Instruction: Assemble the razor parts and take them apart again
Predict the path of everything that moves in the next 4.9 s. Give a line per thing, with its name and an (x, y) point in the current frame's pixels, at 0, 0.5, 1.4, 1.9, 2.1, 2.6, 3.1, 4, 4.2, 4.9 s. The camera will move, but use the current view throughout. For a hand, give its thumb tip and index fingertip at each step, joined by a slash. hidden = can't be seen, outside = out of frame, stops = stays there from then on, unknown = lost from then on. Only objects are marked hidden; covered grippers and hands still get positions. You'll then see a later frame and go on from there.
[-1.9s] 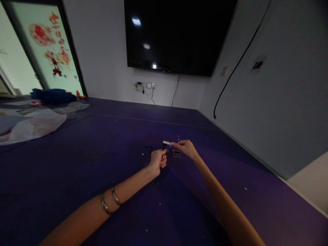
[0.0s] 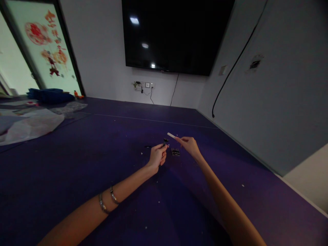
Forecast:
black and silver razor handle: (163, 145) (157, 130) (160, 133) (161, 135) (161, 135) (163, 138) (164, 138) (163, 142) (163, 149) (168, 152)
white cleaning brush: (177, 139) (178, 133) (170, 163) stops
dark razor blade cartridge: hidden hidden hidden hidden hidden (176, 150) (176, 150) (172, 143) stops
left hand: (167, 146)/(168, 147) (162, 132)/(163, 132) (165, 135)/(167, 134) (165, 136)/(167, 136) (166, 137)/(167, 137) (167, 140)/(168, 140) (167, 140)/(168, 141) (164, 140)/(167, 142) (166, 143)/(168, 143) (173, 153)/(169, 151)
right hand: (176, 138)/(178, 144) (178, 136)/(176, 134) (171, 154)/(173, 157) (171, 158)/(171, 159) (170, 155)/(173, 157) (178, 150)/(176, 150) (177, 150)/(176, 150) (177, 145)/(173, 143) (177, 142)/(174, 139) (177, 142)/(171, 140)

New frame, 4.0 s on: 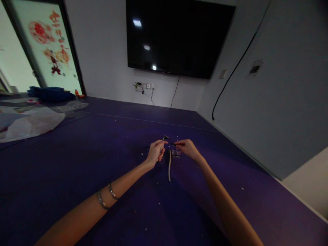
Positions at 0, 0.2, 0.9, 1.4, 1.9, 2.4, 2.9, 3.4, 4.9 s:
black and silver razor handle: (163, 143) (164, 150) (168, 153) (168, 153) (168, 154) (168, 153) (162, 143) (165, 146) (163, 162)
dark razor blade cartridge: (172, 144) (173, 141) (173, 143) (172, 143) (171, 143) (171, 142) (164, 130) (166, 133) (163, 152)
left hand: (165, 142)/(168, 143) (167, 144)/(169, 144) (174, 154)/(170, 152) (174, 154)/(169, 152) (174, 155)/(169, 152) (173, 153)/(169, 150) (164, 138)/(165, 138) (162, 139)/(165, 140) (149, 145)/(151, 146)
right hand: (178, 147)/(173, 144) (178, 143)/(174, 141) (178, 144)/(172, 141) (177, 144)/(170, 143) (178, 145)/(171, 144) (177, 145)/(170, 143) (175, 140)/(172, 141) (164, 146)/(165, 153) (179, 148)/(177, 149)

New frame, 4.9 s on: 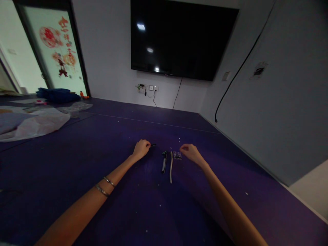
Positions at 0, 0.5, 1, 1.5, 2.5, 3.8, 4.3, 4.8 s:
black and silver razor handle: (164, 163) (164, 163) (164, 163) (164, 163) (165, 164) (171, 154) (204, 165) (206, 167)
dark razor blade cartridge: (153, 145) (171, 149) (175, 150) (178, 154) hidden hidden hidden hidden
dark razor blade cartridge: (165, 154) hidden hidden hidden (164, 153) (170, 143) (199, 153) hidden
left hand: (150, 146)/(153, 147) (168, 151)/(169, 151) (169, 153)/(170, 149) (168, 155)/(168, 154) (168, 163)/(162, 165) (172, 157)/(167, 159) (172, 167)/(165, 168) (172, 167)/(169, 167)
right hand: (181, 149)/(179, 151) (174, 149)/(173, 149) (177, 151)/(176, 152) (181, 154)/(179, 154) (181, 152)/(179, 152) (172, 152)/(172, 151) (201, 160)/(202, 162) unknown

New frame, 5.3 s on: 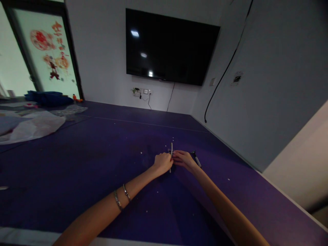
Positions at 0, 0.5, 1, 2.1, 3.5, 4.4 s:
white cleaning brush: (171, 157) (178, 157) (205, 161) stops
clear razor cartridge tray: (172, 152) (172, 152) (171, 152) (173, 153) (210, 161) hidden
left hand: (171, 159)/(169, 160) (176, 157)/(173, 159) (172, 155)/(170, 151) (171, 155)/(172, 150) (170, 158)/(171, 151) (150, 155)/(150, 150)
right hand: (174, 153)/(174, 152) (178, 154)/(177, 153) (203, 157)/(201, 159) (204, 157)/(202, 159) (212, 165)/(208, 158) (189, 156)/(188, 148)

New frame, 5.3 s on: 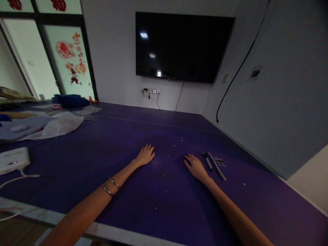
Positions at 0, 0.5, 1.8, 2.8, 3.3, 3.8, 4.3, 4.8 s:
black and silver razor handle: (208, 163) (208, 163) (207, 159) (180, 152) (165, 152) (165, 151) stops
white cleaning brush: (217, 166) (217, 166) (217, 166) (217, 166) (217, 166) (217, 163) (207, 160) (176, 152)
dark razor blade cartridge: (203, 154) (203, 154) (204, 153) (178, 147) (165, 145) stops
left hand: (154, 153)/(154, 148) (154, 153)/(154, 149) (153, 153)/(154, 148) (185, 154)/(179, 160) (167, 149)/(164, 152) (167, 152)/(164, 151) (167, 154)/(163, 156) (167, 153)/(164, 155)
right hand: (185, 161)/(184, 156) (185, 161)/(184, 156) (210, 166)/(208, 165) (186, 163)/(183, 160) (210, 166)/(209, 167) (217, 168)/(221, 172) (206, 164)/(209, 170) (176, 155)/(177, 158)

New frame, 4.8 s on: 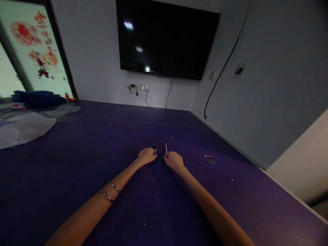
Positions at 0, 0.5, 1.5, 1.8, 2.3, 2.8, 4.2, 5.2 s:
clear razor cartridge tray: (210, 159) (210, 159) (209, 159) (204, 157) (177, 150) (173, 150) stops
left hand: (157, 155)/(154, 157) (157, 153)/(153, 156) (153, 152)/(152, 155) (154, 152)/(152, 155) (156, 155)/(152, 156) (157, 155)/(152, 156) (142, 147)/(141, 143) (151, 146)/(149, 147)
right hand: (166, 156)/(168, 158) (163, 156)/(167, 158) (213, 163)/(204, 157) (207, 160)/(199, 153) (180, 155)/(173, 145) (176, 155)/(169, 143) (187, 156)/(185, 151) (187, 156)/(186, 152)

